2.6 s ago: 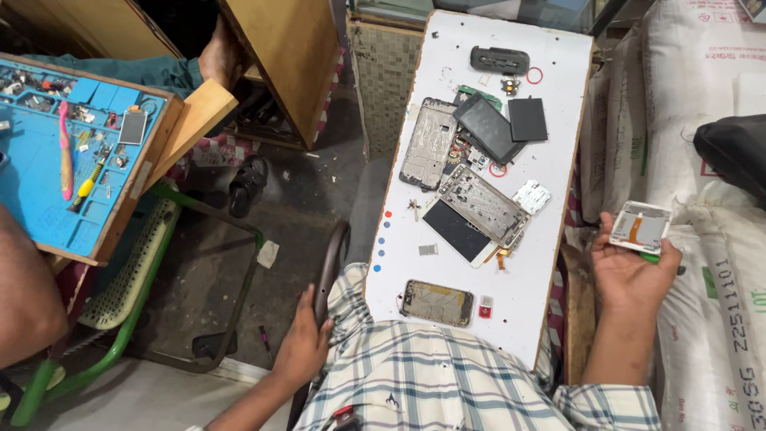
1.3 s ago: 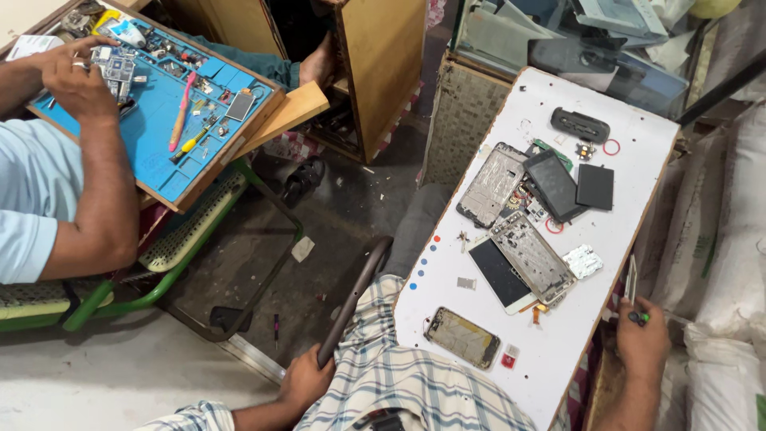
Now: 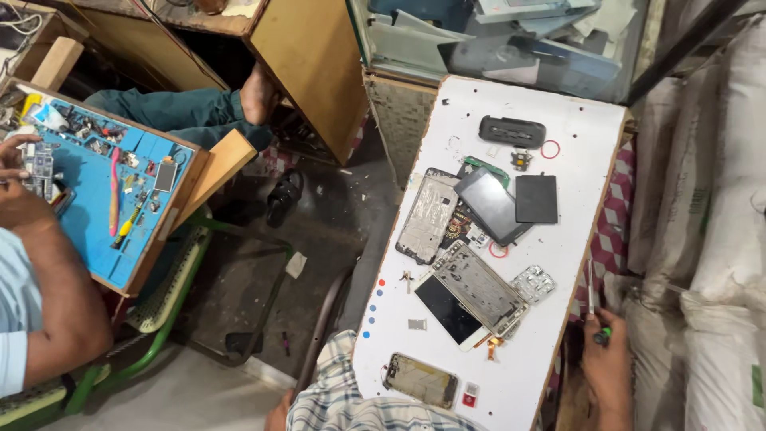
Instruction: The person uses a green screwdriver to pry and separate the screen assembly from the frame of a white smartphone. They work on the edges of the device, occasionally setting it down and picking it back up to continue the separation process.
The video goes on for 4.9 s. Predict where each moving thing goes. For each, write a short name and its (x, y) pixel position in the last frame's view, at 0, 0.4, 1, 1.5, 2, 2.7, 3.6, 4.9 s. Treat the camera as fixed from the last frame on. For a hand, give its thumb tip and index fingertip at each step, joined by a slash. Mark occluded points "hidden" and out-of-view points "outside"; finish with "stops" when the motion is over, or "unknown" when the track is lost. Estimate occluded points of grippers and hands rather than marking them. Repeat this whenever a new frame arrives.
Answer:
white smartphone screen and frame: (590, 290) (592, 304) (595, 291) (598, 314) (591, 306) (586, 313) (590, 304) hidden
green and black screwdriver: (603, 334) (602, 343) (600, 341) (606, 373) (602, 364) (597, 362) (595, 356) hidden
left hand: (317, 389)/(304, 366) (315, 393)/(299, 372) (309, 406)/(293, 384) (383, 305)/(390, 300) (389, 301)/(393, 302) (394, 291)/(396, 295) (390, 302)/(402, 290) (378, 282)/(397, 280)
right hand: (591, 319)/(599, 316) (588, 329)/(596, 327) (588, 320)/(599, 315) (599, 339)/(593, 326) (591, 337)/(579, 322) (590, 333)/(586, 324) (589, 340)/(586, 325) (574, 324)/(557, 323)

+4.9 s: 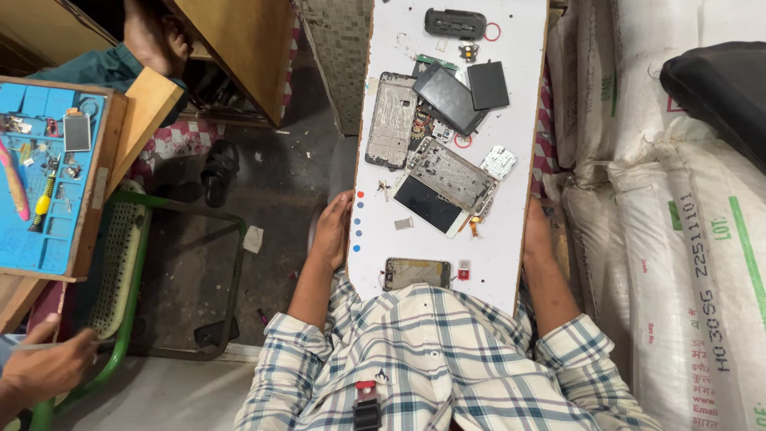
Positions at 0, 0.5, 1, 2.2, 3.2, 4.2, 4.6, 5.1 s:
white smartphone screen and frame: hidden (546, 163) (556, 151) (535, 148) (509, 159) (521, 158) (521, 166) (517, 168)
green and black screwdriver: hidden (555, 209) (551, 201) (526, 197) (507, 204) (520, 205) (522, 211) (519, 213)
white work board: (445, 138) (452, 153) (451, 146) (437, 148) (417, 159) (415, 159) (420, 158) (424, 150)
left hand: (343, 196)/(362, 193) (362, 194)/(380, 194) (372, 204)/(379, 200) (358, 210)/(362, 197) (342, 210)/(347, 204) (343, 212)/(329, 189) (305, 299)/(327, 271) outside
right hand: (528, 195)/(513, 199) (542, 187)/(526, 188) (541, 182)/(535, 183) (524, 178)/(527, 178) (500, 189)/(502, 186) (517, 194)/(518, 197) (520, 200)/(521, 200) (522, 197)/(527, 195)

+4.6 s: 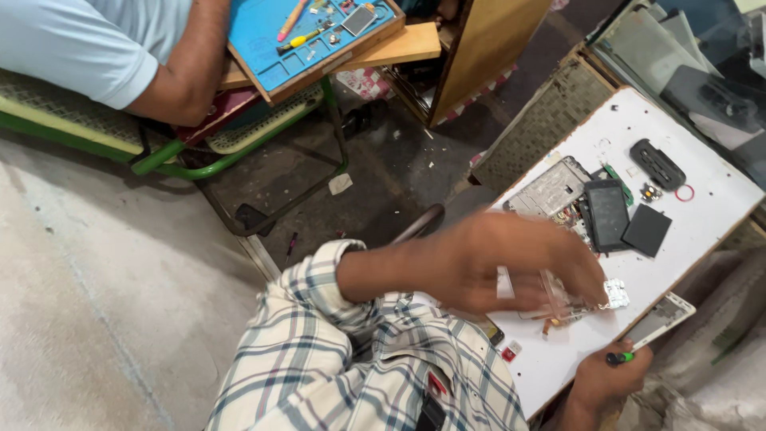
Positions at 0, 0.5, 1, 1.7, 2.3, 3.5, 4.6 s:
white smartphone screen and frame: (655, 322) (653, 321) (702, 341) (518, 274) (520, 244) (506, 247) (515, 246)
green and black screwdriver: (622, 357) (620, 356) (646, 375) (547, 317) (576, 317) (656, 320) (643, 323)
white work board: (586, 245) (613, 249) stops
left hand: (552, 286)/(575, 280) outside outside (506, 250)/(524, 266) (496, 224)/(518, 230) (488, 227)/(507, 230) (495, 221)/(516, 220)
right hand: (629, 346)/(628, 348) (638, 347)/(641, 349) (654, 353)/(657, 349) (539, 295)/(549, 279) (578, 302)/(558, 269) (660, 303)/(671, 297) (651, 306)/(663, 304)

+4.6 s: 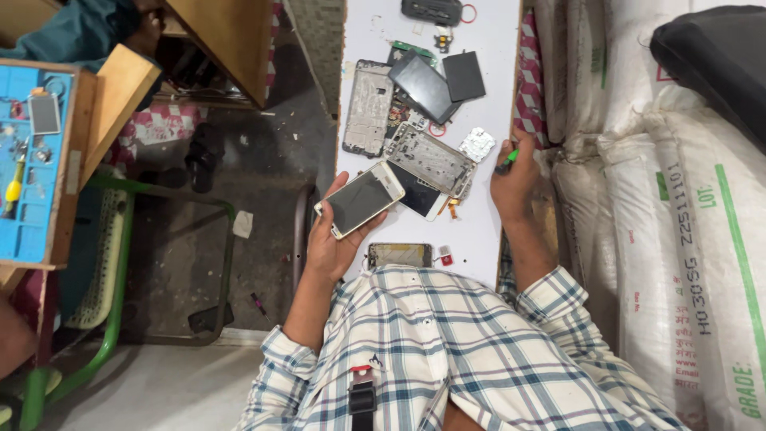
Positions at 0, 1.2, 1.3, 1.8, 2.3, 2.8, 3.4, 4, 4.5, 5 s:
green and black screwdriver: (510, 158) (451, 227) (429, 230) (435, 212) (432, 213) (428, 215) (436, 210) stops
left hand: (322, 200)/(345, 176) (328, 200)/(347, 181) (330, 200)/(347, 180) (326, 197)/(349, 180) (328, 196)/(355, 175) (319, 194)/(352, 175) (329, 196)/(354, 171) (330, 196)/(356, 173) (337, 201)/(369, 186) (343, 207)/(371, 189)
right hand: (504, 141)/(512, 130) (435, 220)/(414, 213) (410, 221)/(404, 212) (410, 204)/(410, 196) (408, 206)/(407, 199) (403, 208)/(401, 203) (413, 198)/(409, 193) (412, 199)/(410, 193) (414, 196)/(410, 192) (409, 198)/(403, 192)

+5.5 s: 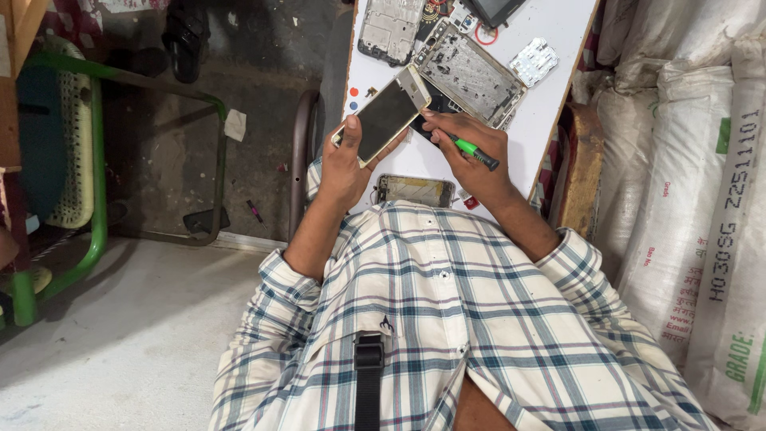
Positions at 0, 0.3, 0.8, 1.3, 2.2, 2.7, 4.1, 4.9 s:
white smartphone screen and frame: (384, 115) (385, 117) (384, 112) (385, 115) (384, 115) (387, 116) (387, 117) (390, 153)
green and black screwdriver: (463, 146) (462, 147) (487, 135) (474, 141) (477, 142) (478, 140) (489, 136) (472, 151)
left hand: (349, 116)/(383, 111) (353, 115)/(383, 112) (348, 111)/(379, 103) (348, 115)/(383, 96) (357, 126)/(382, 104) (357, 132)/(390, 101) (348, 120)/(384, 98) (396, 147)/(408, 124)
right hand: (433, 133)/(428, 119) (432, 134)/(425, 123) (458, 120)/(446, 105) (443, 129)/(437, 117) (446, 130)/(440, 120) (446, 132)/(440, 116) (456, 127)/(448, 116) (441, 150)/(434, 135)

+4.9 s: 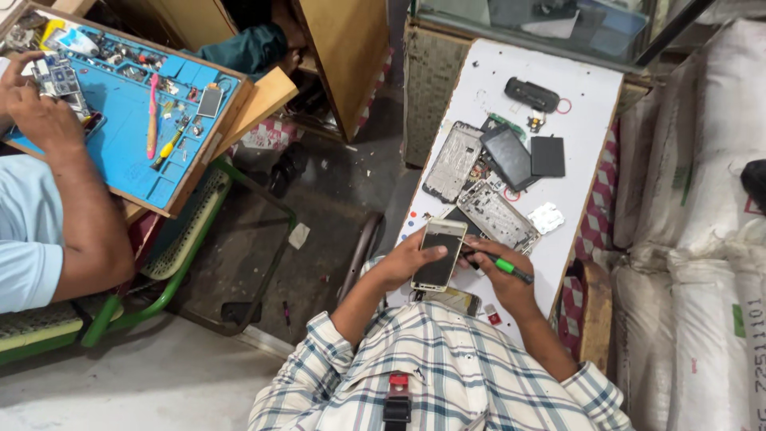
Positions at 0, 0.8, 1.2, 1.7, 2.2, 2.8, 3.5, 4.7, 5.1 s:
green and black screwdriver: (502, 265) (479, 264) (489, 257) (490, 257) (489, 256) (489, 256) (489, 257) (487, 257) (481, 259)
left hand: (445, 251)/(454, 238) (406, 218)/(442, 204) (418, 220)/(441, 199) (419, 224)/(447, 204) stops
right hand: (477, 259)/(474, 248) (459, 251)/(451, 238) (470, 245)/(459, 234) (470, 244)/(458, 235) (470, 244)/(457, 235) (469, 245)/(457, 236) (469, 245)/(457, 235) (467, 247)/(454, 236) (460, 254)/(449, 238)

